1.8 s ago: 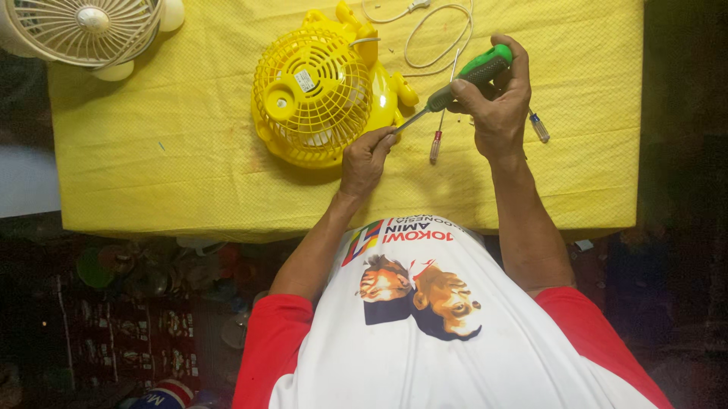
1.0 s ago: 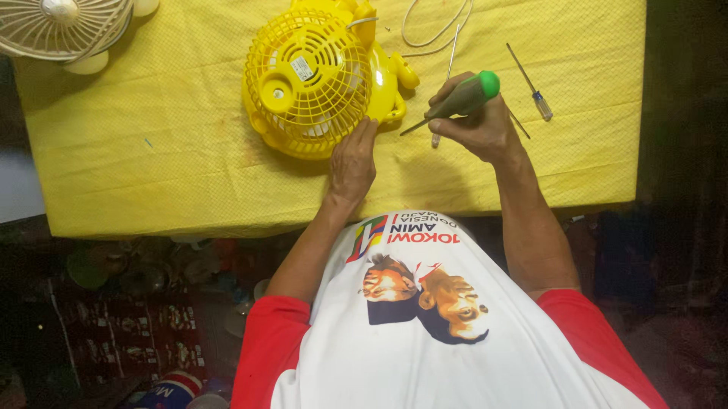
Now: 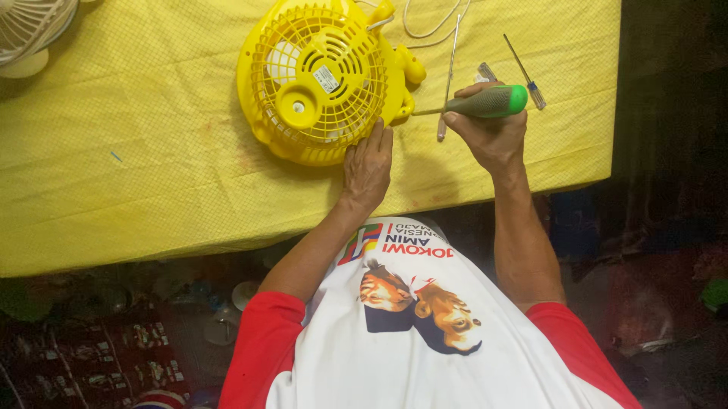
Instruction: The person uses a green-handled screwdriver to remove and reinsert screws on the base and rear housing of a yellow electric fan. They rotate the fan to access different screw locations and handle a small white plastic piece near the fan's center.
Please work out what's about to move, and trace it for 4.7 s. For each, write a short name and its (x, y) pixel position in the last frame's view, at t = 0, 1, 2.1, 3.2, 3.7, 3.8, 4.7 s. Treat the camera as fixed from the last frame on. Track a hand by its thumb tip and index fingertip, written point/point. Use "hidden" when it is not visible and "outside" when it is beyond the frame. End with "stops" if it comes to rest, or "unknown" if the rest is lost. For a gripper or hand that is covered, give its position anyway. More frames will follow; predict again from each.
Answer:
green-handled screwdriver: (473, 106) (439, 111) (439, 114) (431, 115) (426, 112) (425, 111) (429, 105)
right hand: (448, 116)/(461, 96) (418, 126)/(427, 114) (415, 128)/(423, 119) (411, 127)/(454, 55) (408, 132)/(432, 74) (424, 129)/(438, 72) (443, 107)/(446, 56)

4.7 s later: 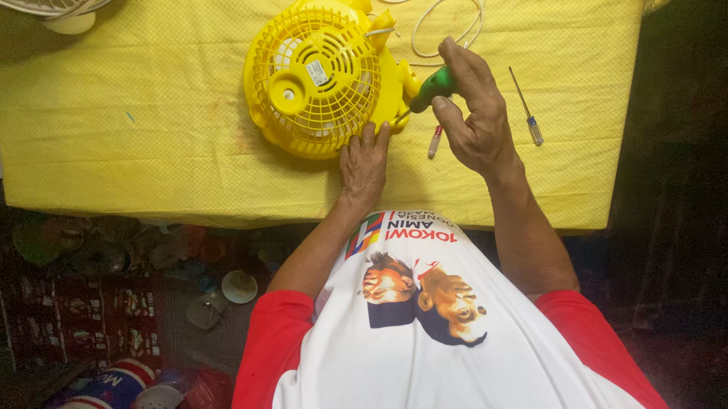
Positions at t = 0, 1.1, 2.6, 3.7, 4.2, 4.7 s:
left hand: (374, 157)/(384, 124) (421, 119)/(411, 78) (426, 117)/(408, 57) (419, 118)/(407, 60) stops
right hand: (441, 100)/(446, 47) (429, 95)/(435, 51) (415, 102)/(437, 69) (422, 107)/(423, 79) (412, 107)/(430, 65) (410, 107)/(444, 86)

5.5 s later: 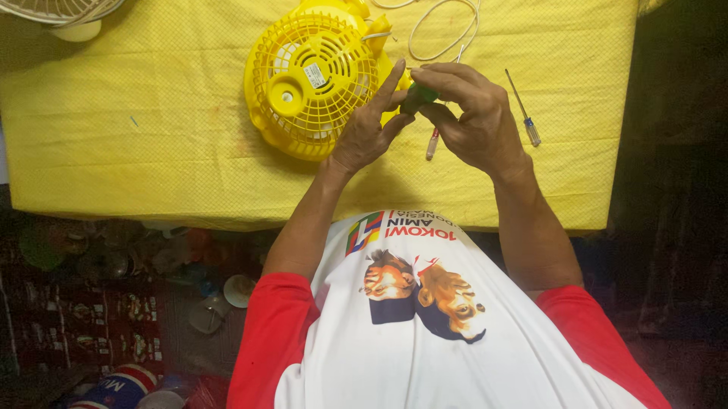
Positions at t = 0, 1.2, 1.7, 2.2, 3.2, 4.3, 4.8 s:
green-handled screwdriver: (415, 98) (415, 100) (418, 95) (447, 79) (450, 102) (482, 108) (469, 112)
left hand: (412, 121)/(398, 61) (414, 121)/(399, 62) (415, 123)/(401, 66) (384, 112)/(381, 72) (340, 124)/(351, 102) (444, 105)/(450, 74) (451, 96)/(460, 66)
right hand: (417, 107)/(418, 76) (417, 109)/(418, 78) (403, 99)/(435, 86) (449, 72)/(469, 47) (466, 74)/(478, 62) (503, 68)/(511, 60) (482, 76)/(501, 61)

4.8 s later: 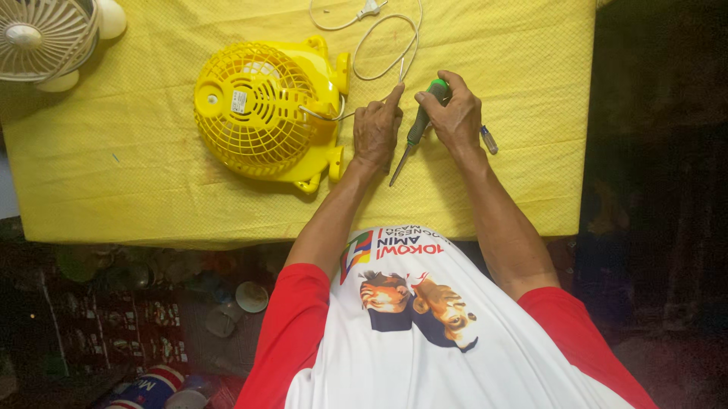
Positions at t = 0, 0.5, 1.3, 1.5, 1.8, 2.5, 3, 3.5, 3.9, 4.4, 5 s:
yellow electric fan: (267, 112) (267, 112) (267, 112) (267, 112) (255, 107) (252, 113) (240, 116) stops
green-handled screwdriver: (420, 126) (412, 137) (403, 128) (403, 128) (403, 128) (403, 128) (403, 128) (403, 129) (406, 130) (401, 122) (334, 116)
small metal screw: hidden hidden (354, 142) (341, 149) (319, 157) (318, 161) (319, 164) (318, 162) hidden hidden hidden
left hand: (398, 113)/(400, 84) (393, 121)/(377, 89) (354, 142)/(345, 122) (341, 151)/(329, 127) (291, 162)/(288, 143) (321, 179)/(302, 151) (322, 181)/(305, 152) (324, 180)/(307, 152) (325, 177)/(317, 156) (322, 177)/(315, 155) (317, 176)/(316, 154)
right hand: (420, 95)/(441, 76) (408, 105)/(428, 87) (354, 147)/(354, 141) (341, 150)/(343, 147) (326, 156)/(328, 156) (323, 160)/(328, 158) (323, 161)/(329, 157) (368, 131)/(376, 120) (385, 124)/(408, 89) (388, 116)/(413, 73) (311, 131)/(321, 88)

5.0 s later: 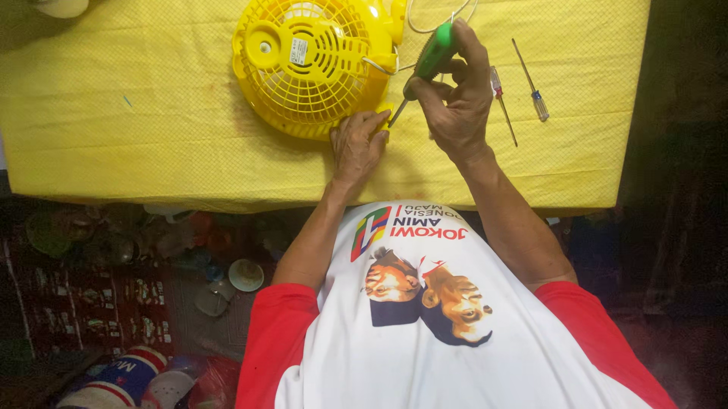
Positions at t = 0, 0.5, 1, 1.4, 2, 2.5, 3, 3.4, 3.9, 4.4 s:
green-handled screwdriver: (424, 70) (408, 92) (410, 111) (409, 109) (411, 108) (408, 107) (406, 111) (407, 108) stops
right hand: (413, 83)/(453, 28) (397, 104)/(422, 69) (401, 123)/(421, 99) (412, 119)/(406, 80) (416, 119)/(412, 83) (406, 115)/(401, 75) (407, 121)/(399, 80) (410, 126)/(406, 82) (405, 125)/(404, 79) (405, 121)/(409, 76)

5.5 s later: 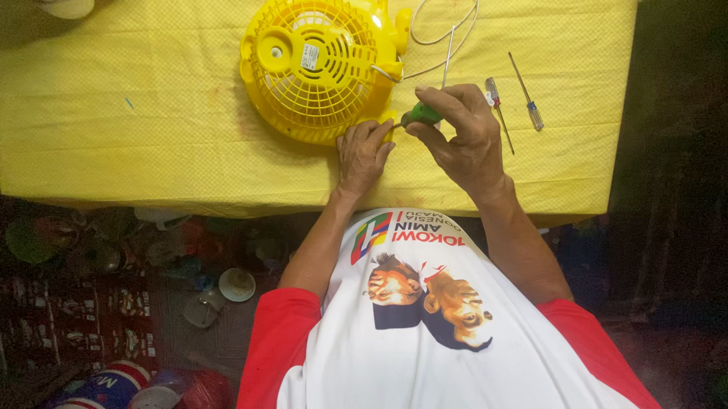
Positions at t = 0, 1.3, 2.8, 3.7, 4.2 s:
green-handled screwdriver: (417, 115) (417, 118) (416, 117) (465, 85) (470, 92)
left hand: (392, 148)/(391, 122) (392, 148)/(390, 122) (393, 148)/(388, 119) (339, 160)/(344, 140) (378, 153)/(375, 142)
right hand: (407, 125)/(418, 89) (412, 132)/(418, 83) (404, 131)/(420, 92) (471, 78)/(495, 48) (488, 70)/(509, 44)

